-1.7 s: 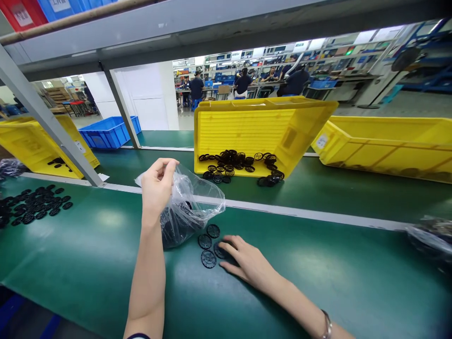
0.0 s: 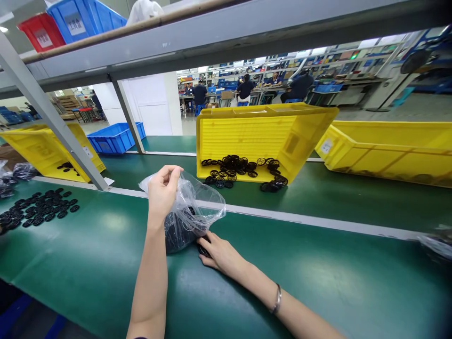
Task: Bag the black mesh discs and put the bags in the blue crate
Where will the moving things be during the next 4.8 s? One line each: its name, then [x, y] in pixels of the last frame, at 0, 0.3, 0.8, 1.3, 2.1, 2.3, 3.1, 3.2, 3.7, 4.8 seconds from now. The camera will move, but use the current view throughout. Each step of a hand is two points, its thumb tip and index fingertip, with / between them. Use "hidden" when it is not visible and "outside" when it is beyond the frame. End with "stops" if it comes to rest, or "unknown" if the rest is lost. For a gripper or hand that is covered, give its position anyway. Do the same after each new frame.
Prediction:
clear plastic bag of black discs: [188, 217] [189, 217] [226, 220] [308, 254] [329, 304] [324, 304] [327, 280] [329, 289] [330, 284] [305, 274]
black mesh disc: [204, 248] [236, 232] hidden hidden hidden hidden hidden hidden hidden hidden
left hand: [180, 168]/[184, 171] [189, 170]/[192, 173] [244, 141]/[240, 150] [286, 213]/[282, 218] [439, 300]/[408, 239] [384, 286]/[372, 255] [361, 216]/[360, 242] [381, 234]/[373, 251] [401, 251]/[387, 258] [307, 218]/[300, 224]
right hand: [203, 257]/[199, 245] [221, 235]/[217, 223] [257, 204]/[247, 208] [446, 242]/[431, 248] [420, 257]/[348, 238] [405, 245]/[340, 233] outside/[365, 203] [414, 254]/[349, 208] [431, 243]/[358, 238] [416, 285]/[369, 278]

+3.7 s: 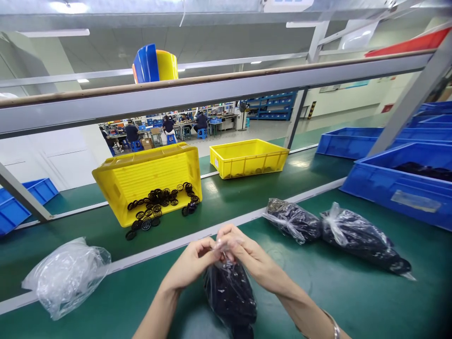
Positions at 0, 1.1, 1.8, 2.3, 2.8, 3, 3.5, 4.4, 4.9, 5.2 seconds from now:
clear plastic bag of black discs: [230, 292] [222, 292] [322, 272] [315, 251] stops
black mesh disc: hidden hidden hidden hidden hidden hidden hidden [183, 248] outside outside
left hand: [224, 253]/[225, 260] [196, 241]/[195, 248] [177, 237]/[175, 230] [152, 190]/[148, 194] [185, 207]/[185, 208] [186, 230]/[187, 220] [157, 244]/[160, 239] [157, 242]/[161, 243] stops
right hand: [227, 243]/[213, 250] [241, 272]/[232, 278] [305, 229]/[305, 236] unknown

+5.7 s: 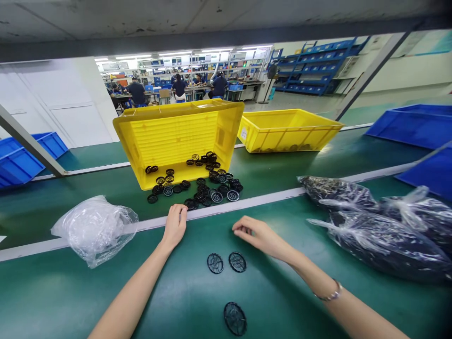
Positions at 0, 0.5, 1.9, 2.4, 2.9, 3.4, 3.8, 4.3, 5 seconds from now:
black mesh disc: hidden [236, 196] [275, 273] stops
black mesh disc: hidden hidden [216, 195] [237, 237] stops
black mesh disc: hidden hidden hidden hidden [209, 211] [206, 225] stops
black mesh disc: hidden hidden hidden hidden hidden [184, 202] [195, 263] stops
black mesh disc: hidden hidden hidden hidden hidden hidden hidden [194, 219] [199, 240]
left hand: [185, 208]/[188, 211] [183, 206]/[187, 209] [182, 206]/[186, 209] [183, 206]/[186, 209] [182, 206]/[186, 209] [176, 204]/[181, 207] stops
right hand: [236, 229]/[235, 230] [236, 200]/[235, 199] [215, 195]/[214, 193] [223, 214]/[224, 212] [214, 225]/[214, 219] [189, 208]/[188, 205] [194, 223]/[193, 219] [196, 218]/[197, 216] [197, 199]/[203, 193]

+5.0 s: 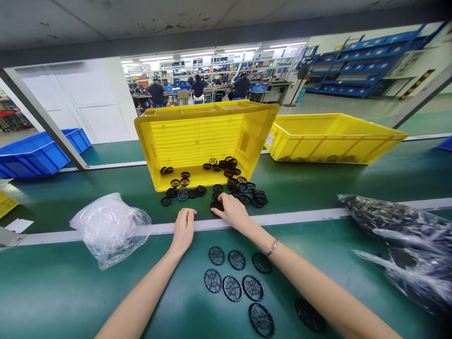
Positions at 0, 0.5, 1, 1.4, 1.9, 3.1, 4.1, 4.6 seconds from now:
black mesh disc: [218, 205] [219, 243] [219, 243] [218, 247] [214, 246] [215, 248] hidden hidden
black mesh disc: hidden hidden [225, 214] [282, 276] stops
black mesh disc: hidden hidden hidden [234, 204] [229, 241] [238, 274] stops
black mesh disc: hidden hidden hidden hidden hidden hidden [249, 219] [281, 276]
left hand: [191, 211]/[197, 215] [192, 211]/[197, 215] [193, 212]/[198, 215] [227, 249]/[234, 247] [208, 221]/[215, 220] [220, 237]/[230, 242] [223, 242]/[235, 243] [240, 235]/[247, 234]
right hand: [213, 208]/[220, 201] [221, 227]/[221, 225] [224, 221]/[224, 214] [228, 212]/[227, 209] [227, 233]/[225, 233] [233, 196]/[234, 196] [249, 214]/[245, 214] [260, 191]/[266, 191]

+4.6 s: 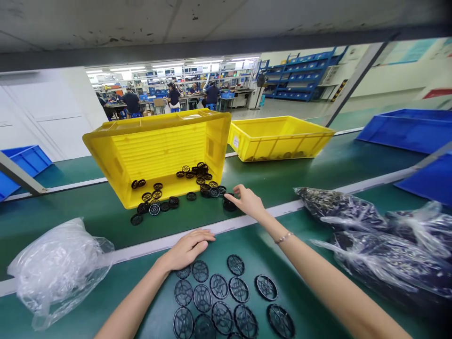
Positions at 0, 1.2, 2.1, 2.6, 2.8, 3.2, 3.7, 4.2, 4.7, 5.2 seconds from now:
black mesh disc: [229, 203] [220, 255] [220, 255] [220, 255] [220, 255] [220, 255] [220, 255] [220, 255] hidden hidden
black mesh disc: hidden [232, 210] [234, 211] [261, 267] stops
black mesh disc: hidden hidden hidden [213, 199] [213, 199] [211, 225] [206, 255] stops
black mesh disc: hidden hidden hidden hidden hidden hidden [211, 192] [212, 224] [221, 267] [221, 267]
black mesh disc: hidden hidden hidden hidden hidden hidden hidden [220, 190] [220, 190] [223, 247]
left hand: [207, 247]/[216, 243] [204, 239]/[211, 233] [203, 238]/[211, 234] [204, 238]/[211, 235] [204, 237]/[211, 235] [191, 224]/[203, 226] [197, 228]/[207, 232] [198, 229]/[208, 234] [204, 239]/[216, 246] [196, 228]/[207, 233]
right hand: [226, 196]/[233, 194] [221, 235]/[219, 232] [230, 212]/[232, 208] [226, 226]/[226, 226] [217, 207]/[219, 202] [215, 217]/[216, 225] [210, 198]/[214, 193] [216, 218]/[213, 220] [221, 198]/[220, 192] [221, 233]/[218, 233]

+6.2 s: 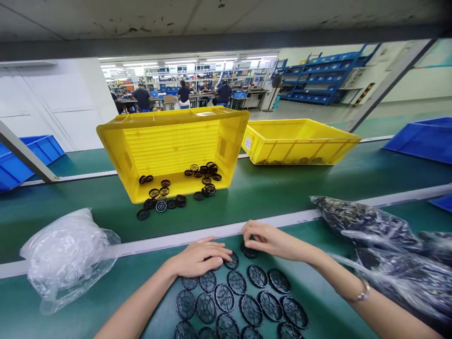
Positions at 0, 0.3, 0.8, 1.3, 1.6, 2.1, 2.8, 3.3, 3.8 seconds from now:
black mesh disc: [249, 249] [256, 274] [256, 274] [256, 274] hidden hidden hidden hidden hidden
black mesh disc: hidden [208, 190] [224, 236] [230, 245] hidden hidden hidden hidden hidden
black mesh disc: hidden hidden [209, 190] [212, 190] [199, 232] [195, 252] [195, 252] hidden hidden
black mesh disc: hidden hidden hidden hidden hidden hidden [179, 202] [157, 257] hidden
left hand: [224, 260]/[236, 262] [221, 253]/[232, 256] [195, 218]/[207, 223] [193, 217]/[205, 223] [174, 210]/[183, 214] [172, 211]/[181, 215] [135, 228]/[146, 230] [134, 226]/[145, 229] [178, 258]/[189, 251]
right hand: [243, 239]/[245, 240] [213, 190]/[215, 186] [231, 243]/[228, 235] [210, 194]/[212, 186] [202, 242]/[200, 232] [200, 194]/[207, 191] [176, 198]/[186, 197] [161, 262]/[165, 249] [176, 207]/[180, 204]

